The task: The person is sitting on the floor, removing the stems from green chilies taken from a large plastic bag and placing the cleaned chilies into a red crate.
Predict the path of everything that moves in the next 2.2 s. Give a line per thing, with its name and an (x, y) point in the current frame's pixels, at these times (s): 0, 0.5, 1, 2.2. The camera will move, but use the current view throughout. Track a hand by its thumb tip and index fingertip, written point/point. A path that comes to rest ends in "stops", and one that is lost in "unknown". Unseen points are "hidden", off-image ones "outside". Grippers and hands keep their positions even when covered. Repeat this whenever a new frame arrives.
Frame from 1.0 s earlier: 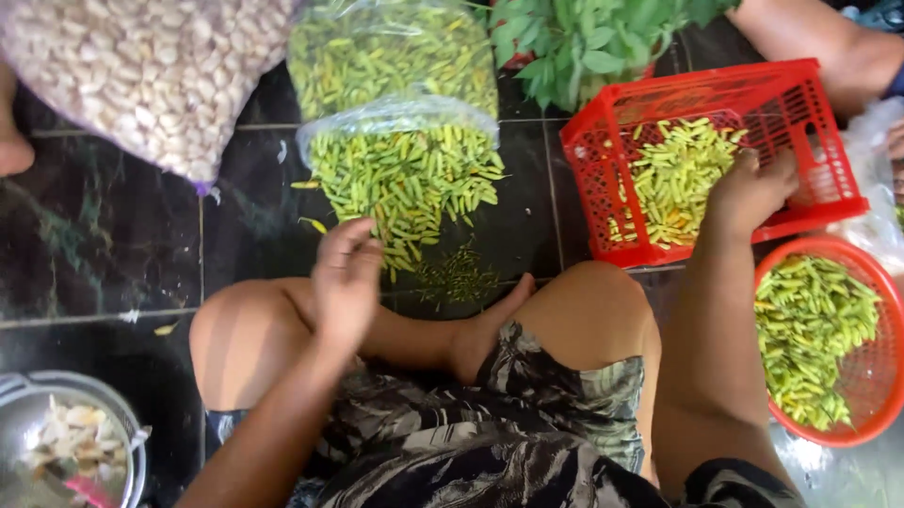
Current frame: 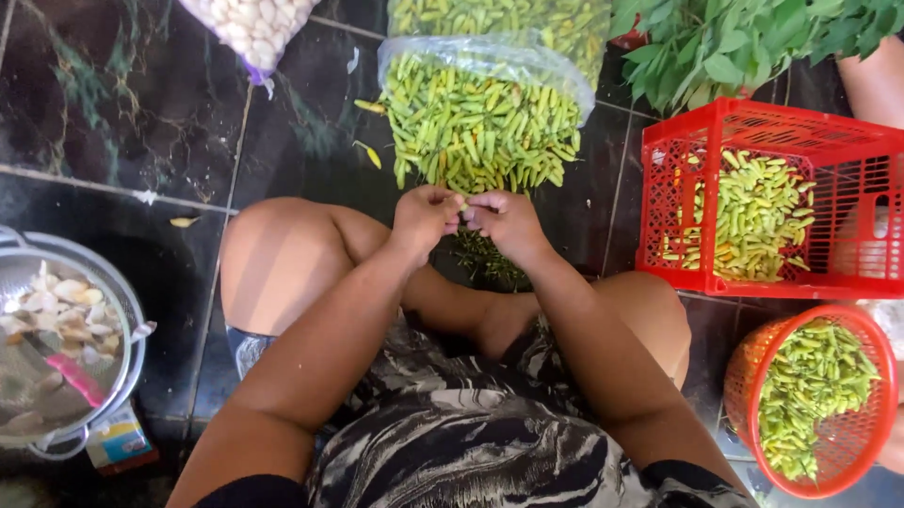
green chili: (462, 206) (429, 182) (482, 192) (487, 204)
left hand: (458, 198)/(452, 200) (416, 159)/(425, 162) (489, 202)/(474, 189) (488, 212)/(479, 202)
right hand: (474, 213)/(468, 206) (427, 209)/(440, 207) (490, 177)/(495, 178) (498, 193)/(498, 197)

